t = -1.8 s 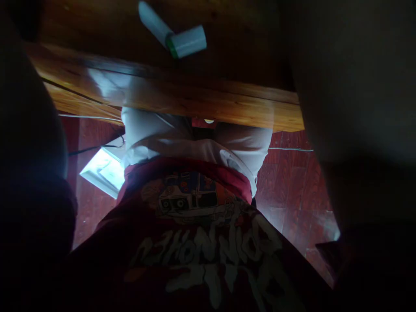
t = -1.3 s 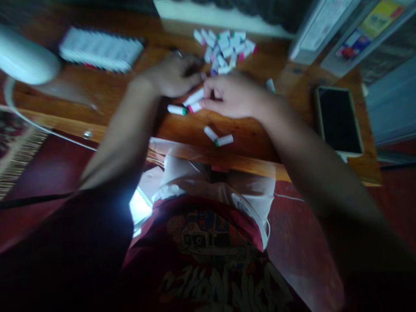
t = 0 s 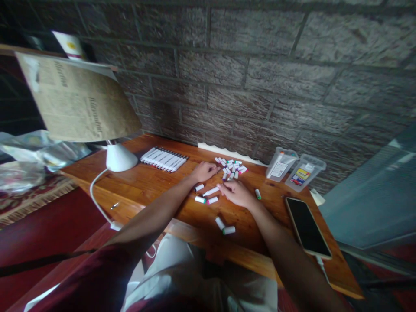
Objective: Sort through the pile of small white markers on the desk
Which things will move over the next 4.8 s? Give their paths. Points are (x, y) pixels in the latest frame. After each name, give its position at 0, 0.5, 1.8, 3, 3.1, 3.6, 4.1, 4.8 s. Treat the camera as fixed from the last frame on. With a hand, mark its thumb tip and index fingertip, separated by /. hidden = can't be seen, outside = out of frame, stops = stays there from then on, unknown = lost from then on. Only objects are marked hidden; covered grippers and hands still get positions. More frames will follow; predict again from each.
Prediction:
left hand: (220, 169)/(214, 176) (220, 169)/(214, 175) (224, 174)/(219, 176) stops
right hand: (215, 186)/(225, 196) (214, 185)/(229, 193) (213, 194)/(225, 197) (216, 187)/(223, 197) (216, 185)/(222, 196) (218, 182)/(225, 198) (216, 186)/(229, 197) (217, 183)/(222, 197)

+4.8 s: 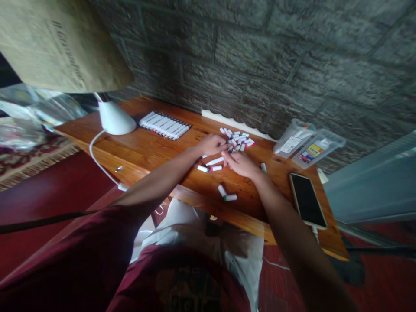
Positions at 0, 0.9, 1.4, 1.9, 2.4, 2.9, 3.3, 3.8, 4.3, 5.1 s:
left hand: (231, 145)/(218, 149) (223, 140)/(214, 145) (225, 140)/(215, 145) (225, 140)/(215, 146) (224, 143)/(217, 144) (226, 150)/(220, 146) (223, 148)/(216, 152) (229, 140)/(217, 144) stops
right hand: (221, 151)/(225, 166) (220, 152)/(224, 165) (219, 155)/(224, 165) (219, 156)/(224, 165) (219, 156)/(225, 165) (218, 160)/(226, 164) (222, 150)/(225, 164) (221, 155)/(231, 165) stops

